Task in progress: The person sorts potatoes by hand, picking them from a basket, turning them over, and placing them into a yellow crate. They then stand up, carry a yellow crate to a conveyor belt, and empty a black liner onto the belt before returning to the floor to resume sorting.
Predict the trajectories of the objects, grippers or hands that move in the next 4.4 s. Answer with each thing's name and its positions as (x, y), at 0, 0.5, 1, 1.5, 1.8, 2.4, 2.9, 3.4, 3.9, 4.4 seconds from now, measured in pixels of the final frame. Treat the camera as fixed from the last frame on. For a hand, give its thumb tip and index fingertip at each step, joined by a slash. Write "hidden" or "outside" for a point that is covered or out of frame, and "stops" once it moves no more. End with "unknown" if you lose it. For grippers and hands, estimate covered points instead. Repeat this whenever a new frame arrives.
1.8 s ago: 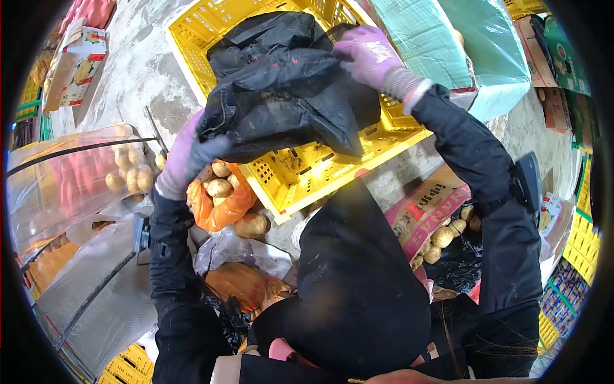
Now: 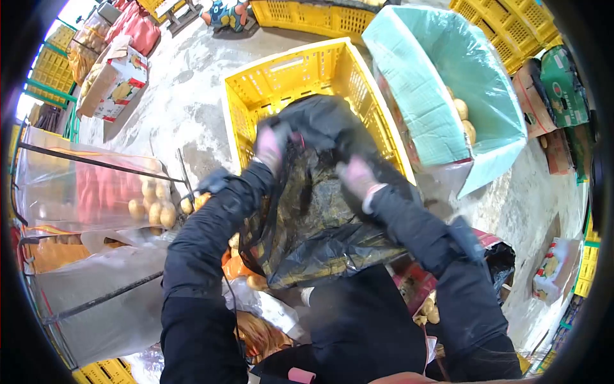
black plastic liner bag: (317, 192) (303, 158) (312, 152) (312, 158) (319, 169) (331, 172) stops
left hand: (291, 123)/(291, 121) (236, 93)/(223, 83) (241, 57)/(241, 57) (208, 67)/(227, 69) (215, 92)/(226, 93) (283, 246)/(284, 237) unknown
right hand: (337, 163)/(344, 156) (326, 120)/(329, 107) (328, 51)/(343, 35) (356, 68)/(363, 71) (383, 117)/(381, 116) (466, 274)/(471, 262) (360, 357)/(366, 345) (375, 376)/(358, 375) (421, 381)/(417, 376) (388, 342)/(404, 327)

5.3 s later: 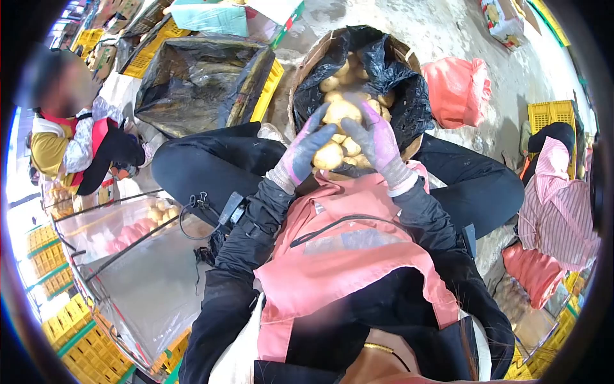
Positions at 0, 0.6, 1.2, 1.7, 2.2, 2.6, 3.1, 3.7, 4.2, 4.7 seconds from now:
round yellow potato: (328, 156) (300, 174) hidden hidden hidden hidden hidden hidden hidden hidden
large yellow potato: (342, 114) (298, 129) hidden hidden hidden hidden hidden hidden hidden hidden
plump yellow potato: hidden hidden hidden (364, 105) (342, 106) (347, 116) (330, 114) (235, 59) stops
tapered yellow potato: hidden hidden hidden hidden hidden hidden (326, 99) (333, 106) (322, 118) (317, 120)
left hand: (334, 125)/(337, 107) (293, 139)/(296, 114) (64, 291)/(55, 298) (344, 158)/(342, 144) (347, 128)/(342, 107) (347, 138)/(339, 110) (317, 106)/(323, 105) (319, 99)/(314, 91) (311, 107)/(316, 102) (303, 102)/(309, 102)
right hand: (343, 123)/(348, 99) (338, 134)/(334, 135) (336, 160)/(335, 158) (357, 118)/(367, 108) (339, 134)/(350, 97) (346, 137)/(351, 104) (342, 105)/(343, 109) (332, 112)/(335, 98) (356, 96)/(353, 98) (370, 122)/(368, 112)

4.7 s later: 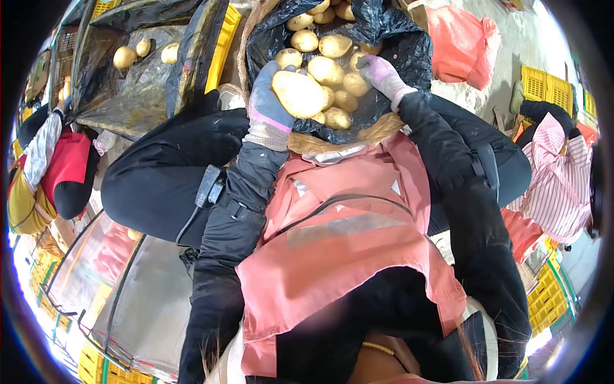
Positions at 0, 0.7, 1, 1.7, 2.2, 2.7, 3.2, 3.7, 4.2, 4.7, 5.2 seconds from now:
tapered yellow potato: (298, 93) (333, 129) (328, 126) hidden hidden hidden hidden hidden hidden hidden hidden
oval yellow potato: (361, 63) (341, 75) (336, 71) (143, 88) (156, 86) stops
oblong yellow potato: hidden hidden hidden (323, 68) (329, 100) (328, 102) (160, 60) (156, 91) stops
large oval yellow potato: hidden hidden hidden (337, 47) (337, 47) (337, 47) (328, 47) (330, 78) (335, 86) (48, 310) hidden
left hand: (274, 67)/(283, 65) (331, 86)/(336, 75) (348, 95)/(321, 50) (155, 56)/(173, 44) (302, 85)/(300, 70) (332, 125)/(311, 72) (182, 71)/(191, 60) (331, 96)/(314, 62) (335, 113)/(316, 60) (59, 331)/(40, 291) (84, 214)/(71, 169)
right hand: (358, 76)/(354, 62) (356, 99)/(354, 59) (367, 84)/(355, 55) (320, 83)/(333, 67) (336, 119)/(331, 70) (330, 89)/(338, 74) (336, 51)/(330, 32) (333, 104)/(330, 55) (367, 80)/(349, 62) (369, 70)/(354, 62) (338, 86)/(342, 63)

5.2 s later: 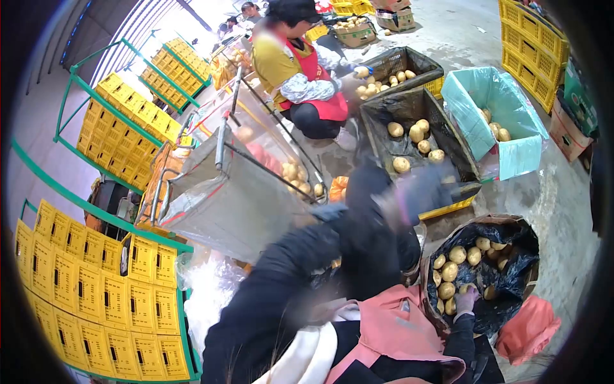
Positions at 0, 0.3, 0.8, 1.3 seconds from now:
left hand: (428, 177)/(446, 168) (466, 257)/(469, 258) (465, 260)/(468, 265) (458, 228)/(464, 232)
right hand: (457, 293)/(472, 284) (464, 293)/(480, 282) (481, 267)/(479, 259) (468, 256)/(482, 249)

